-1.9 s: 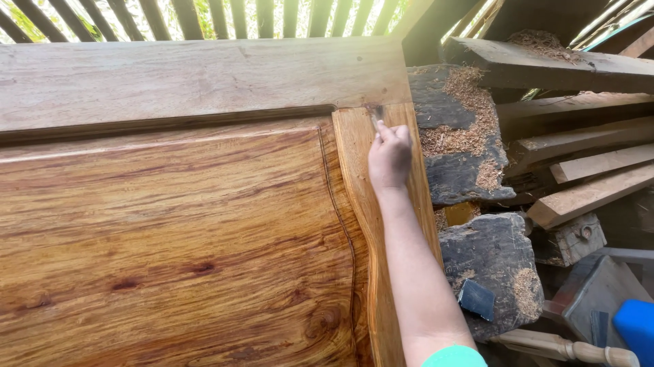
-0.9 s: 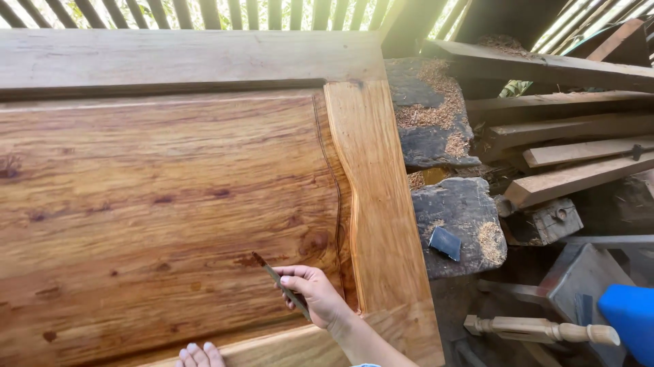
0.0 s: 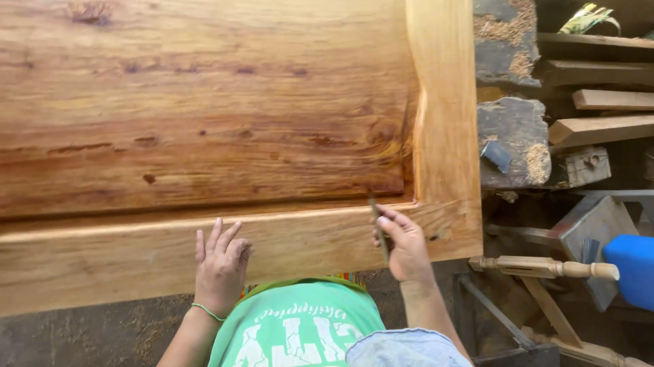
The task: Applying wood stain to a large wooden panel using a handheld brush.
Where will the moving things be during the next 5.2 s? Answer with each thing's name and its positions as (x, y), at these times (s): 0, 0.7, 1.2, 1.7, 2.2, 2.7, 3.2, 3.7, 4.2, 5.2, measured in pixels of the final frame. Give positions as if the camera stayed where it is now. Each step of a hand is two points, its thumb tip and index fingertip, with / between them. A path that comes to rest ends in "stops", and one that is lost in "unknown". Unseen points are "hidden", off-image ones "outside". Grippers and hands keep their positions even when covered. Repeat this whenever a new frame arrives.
thin wooden applicator stick: (379, 226) (363, 248) (326, 247) (294, 245) (184, 268) (134, 264) (105, 250) outside outside (20, 283)
left hand: (251, 253)/(245, 241) (242, 290)/(230, 299) (227, 325)/(222, 335) (168, 343)/(162, 350) outside outside outside outside outside outside
right hand: (383, 224)/(377, 208) (369, 247)/(361, 231) (328, 241)/(317, 226) (294, 241)/(286, 227) (181, 264)/(181, 248) (129, 259)/(130, 244) (101, 244)/(105, 231) outside outside (25, 286)/(20, 279)

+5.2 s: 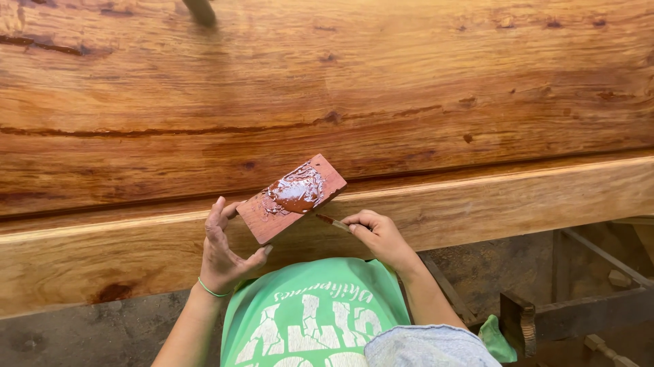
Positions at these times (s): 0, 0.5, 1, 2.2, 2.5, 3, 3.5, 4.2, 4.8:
thin wooden applicator stick: (345, 227) (340, 223) (342, 221) (406, 159) (420, 144) (440, 144) (439, 142) (431, 142) (422, 142)
left hand: (270, 248)/(219, 198) (269, 248)/(219, 197) (268, 245)/(221, 196) (265, 242)/(237, 207) (264, 241)/(240, 204) (267, 243)/(243, 205) stops
right hand: (353, 230)/(343, 224) (348, 226)/(339, 221) (352, 224)/(343, 220) (405, 165)/(404, 152) (420, 151)/(421, 138) (439, 151)/(440, 138) (439, 149)/(441, 136) (430, 149)/(433, 135) (422, 151)/(425, 136)

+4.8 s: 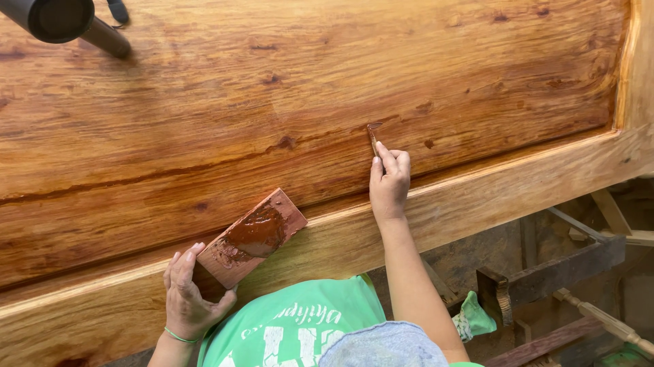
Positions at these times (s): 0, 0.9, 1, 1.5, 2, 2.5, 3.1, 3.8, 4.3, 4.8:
thin wooden applicator stick: (376, 151) (362, 157) (369, 160) (387, 149) (381, 150) (391, 151) (375, 154) (376, 154) (356, 158) (353, 158)
right hand: (377, 160)/(378, 144) (365, 165)/(363, 149) (369, 163)/(368, 148) (388, 156)/(390, 141) (382, 158)/(383, 143) (390, 157)/(392, 144) (376, 163)/(376, 149) (377, 162)/(378, 148) (358, 167)/(356, 153) (353, 166)/(354, 150)

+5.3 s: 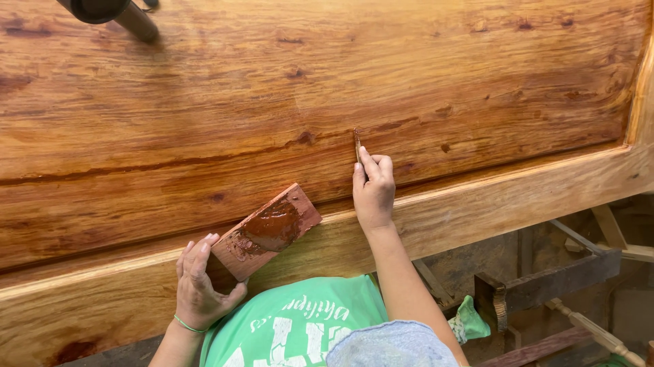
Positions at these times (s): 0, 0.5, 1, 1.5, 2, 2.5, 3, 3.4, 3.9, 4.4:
thin wooden applicator stick: (359, 155) (352, 158) (353, 159) (352, 158) (362, 156) (369, 155) (354, 159) (328, 213) (312, 238) (315, 242)
right hand: (359, 165)/(361, 149) (353, 167)/(353, 150) (353, 167)/(352, 151) (354, 167)/(352, 151) (361, 163)/(361, 148) (368, 162)/(368, 147) (354, 169)/(353, 153) (329, 223)/(321, 205) (315, 244)/(303, 231) (325, 248)/(310, 238)

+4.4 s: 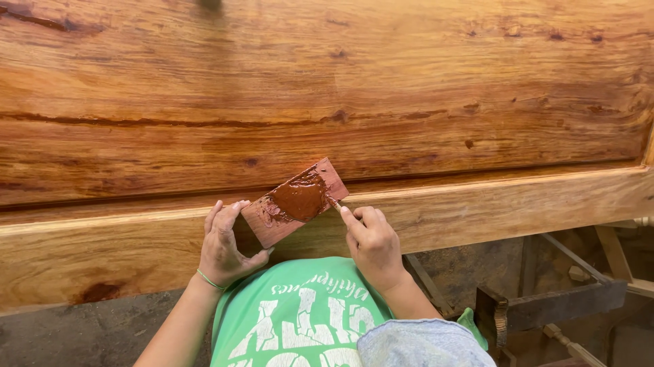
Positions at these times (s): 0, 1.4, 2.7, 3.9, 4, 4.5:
thin wooden applicator stick: (344, 214) (341, 220) (341, 234) (346, 215) (345, 215) (342, 226)
right hand: (353, 221)/(340, 209) (346, 230)/(335, 216) (345, 241)/(338, 229) (355, 223)/(341, 214) (355, 222)/(341, 214) (351, 233)/(339, 228)

